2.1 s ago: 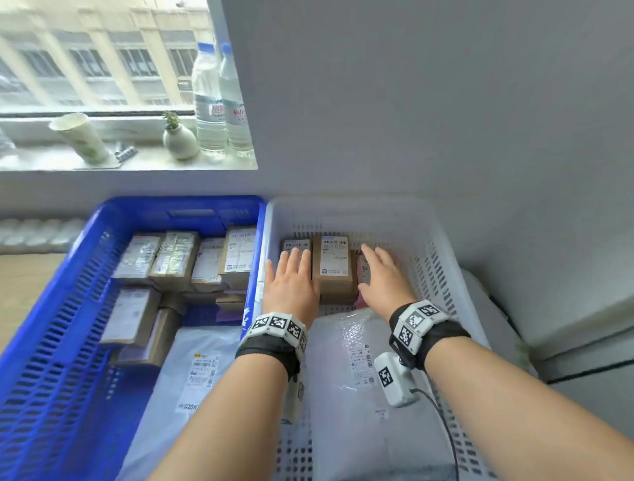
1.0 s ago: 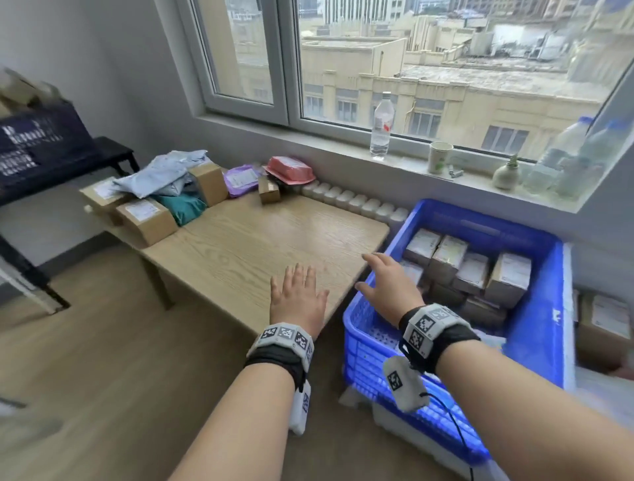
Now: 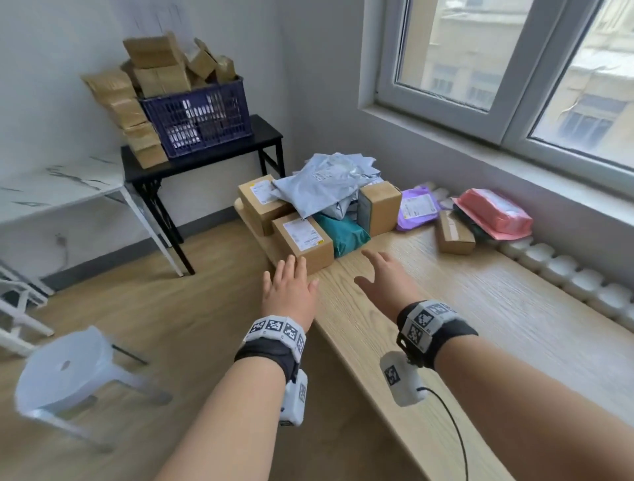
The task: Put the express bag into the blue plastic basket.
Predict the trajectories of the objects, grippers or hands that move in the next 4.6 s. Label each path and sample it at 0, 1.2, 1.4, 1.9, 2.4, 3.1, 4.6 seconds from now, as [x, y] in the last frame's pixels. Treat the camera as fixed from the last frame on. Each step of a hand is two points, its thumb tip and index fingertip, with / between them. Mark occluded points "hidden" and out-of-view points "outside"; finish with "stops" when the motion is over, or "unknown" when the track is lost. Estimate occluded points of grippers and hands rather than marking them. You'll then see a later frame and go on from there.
grey express bag: [325, 182] [325, 182] [325, 188] [326, 191] [335, 160] [393, 149] [394, 96]
left hand: [315, 275]/[301, 253] [295, 169]/[294, 167] [299, 168]/[300, 167] [309, 177]/[305, 180] [314, 143]/[311, 145] [362, 121]/[366, 125] [352, 81]/[345, 82]
right hand: [356, 277]/[365, 248] [332, 185]/[345, 181] [337, 186]/[350, 190] [335, 195]/[332, 193] [346, 166]/[342, 167] [414, 154]/[426, 142] [422, 96]/[425, 106]

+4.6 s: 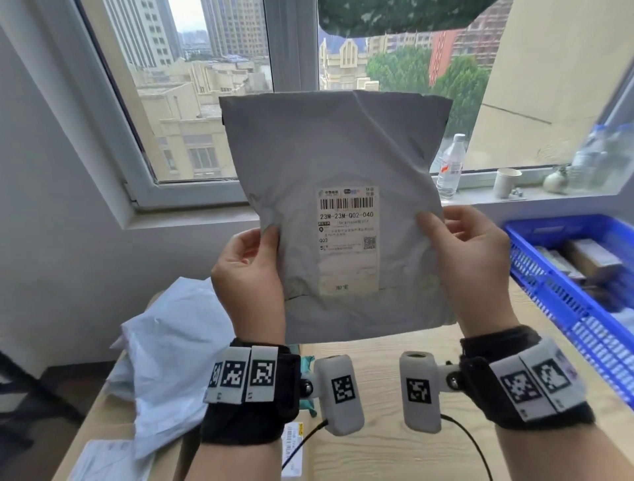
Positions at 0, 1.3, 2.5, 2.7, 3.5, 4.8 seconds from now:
grey express bag: [345, 218] [369, 194] outside outside outside outside
left hand: [270, 225]/[270, 233] [250, 195]/[262, 211] outside outside outside outside
right hand: [425, 210]/[427, 218] [492, 191]/[479, 217] outside outside outside outside

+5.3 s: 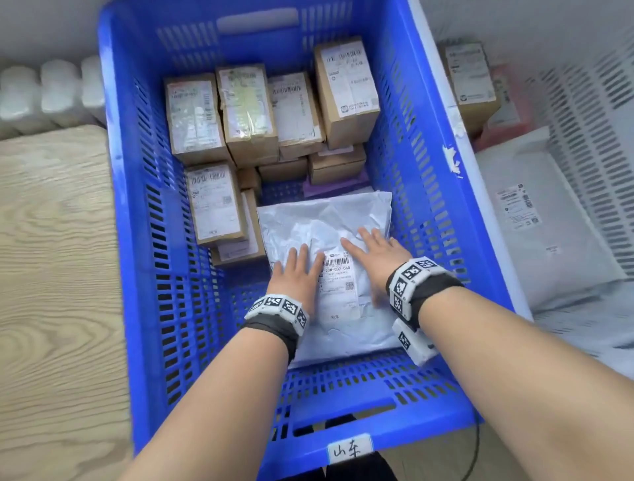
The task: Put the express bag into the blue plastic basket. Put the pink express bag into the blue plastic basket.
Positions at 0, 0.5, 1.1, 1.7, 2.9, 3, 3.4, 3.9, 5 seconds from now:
grey express bag: [335, 273] [337, 277] [333, 277] [303, 308] stops
left hand: [307, 308]/[317, 249] [320, 310]/[325, 255] [309, 295]/[316, 253] [244, 264]/[246, 193] outside outside outside outside outside
right hand: [381, 305]/[345, 236] [376, 296]/[346, 240] [375, 266]/[348, 243] [310, 253]/[308, 201] unknown

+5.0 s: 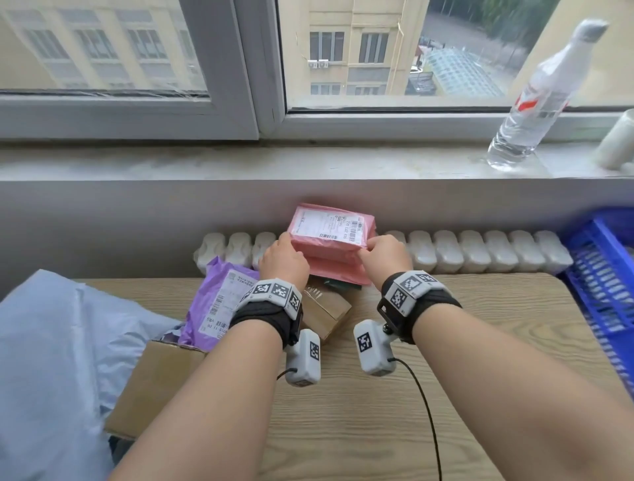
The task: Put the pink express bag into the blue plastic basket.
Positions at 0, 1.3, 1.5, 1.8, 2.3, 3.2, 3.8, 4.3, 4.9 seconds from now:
thick pink express bag: [332, 233] outside outside outside hidden hidden hidden outside hidden
left hand: [294, 251]/[291, 239] outside unknown

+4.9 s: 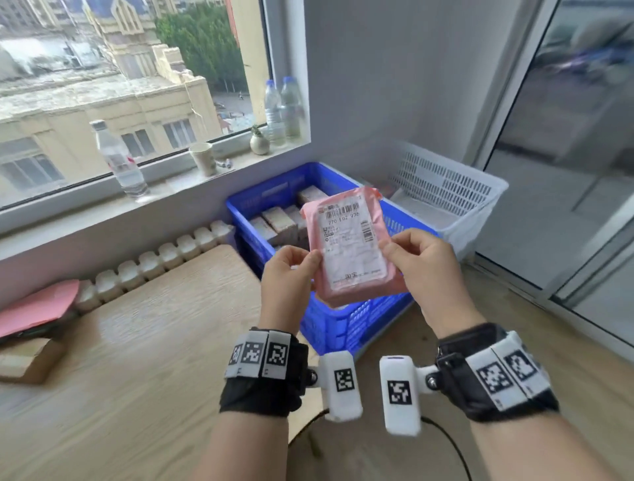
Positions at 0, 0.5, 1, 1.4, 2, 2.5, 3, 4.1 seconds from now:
thick pink express bag: [351, 246] [394, 222] [363, 198] [336, 197] [302, 199] [296, 209] stops
left hand: [315, 253]/[314, 265] [373, 223]/[371, 233] [347, 197]/[347, 203] [326, 201]/[327, 200] [299, 205]/[297, 205] [293, 214]/[292, 214] [293, 217]/[287, 209] [297, 209]/[279, 201]
right hand: [380, 240]/[385, 256] [422, 216]/[420, 218] [379, 197]/[379, 193] [350, 193]/[349, 189] [315, 196]/[312, 194] [310, 205]/[309, 206] [309, 206]/[297, 201] [319, 199]/[310, 187]

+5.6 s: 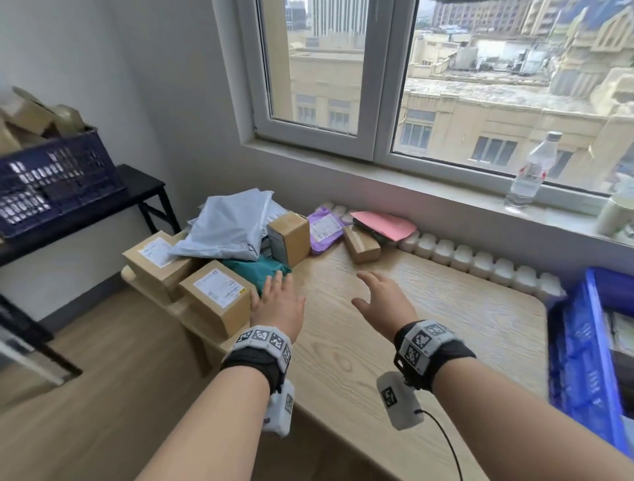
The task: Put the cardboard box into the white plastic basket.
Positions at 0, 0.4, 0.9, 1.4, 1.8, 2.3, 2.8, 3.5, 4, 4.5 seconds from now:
small taped cardboard box: [288, 239] [288, 239] [288, 239] [294, 238] [319, 251] [359, 319] [362, 333] [374, 285] [375, 200] [374, 178]
left hand: [302, 290]/[288, 268] [273, 254]/[265, 234] [264, 231]/[268, 217] [272, 233]/[277, 226] [303, 241]/[305, 235] [347, 292]/[347, 287] [343, 318]/[347, 308] [352, 270]/[359, 274] [346, 183]/[349, 182] [331, 166]/[340, 148]
right hand: [353, 297]/[359, 270] [315, 253]/[326, 228] [291, 247]/[307, 233] [292, 243]/[297, 236] [323, 242]/[329, 237] [372, 292]/[372, 292] [371, 324]/[377, 317] [390, 280]/[383, 281] [388, 190]/[391, 195] [384, 169]/[400, 148]

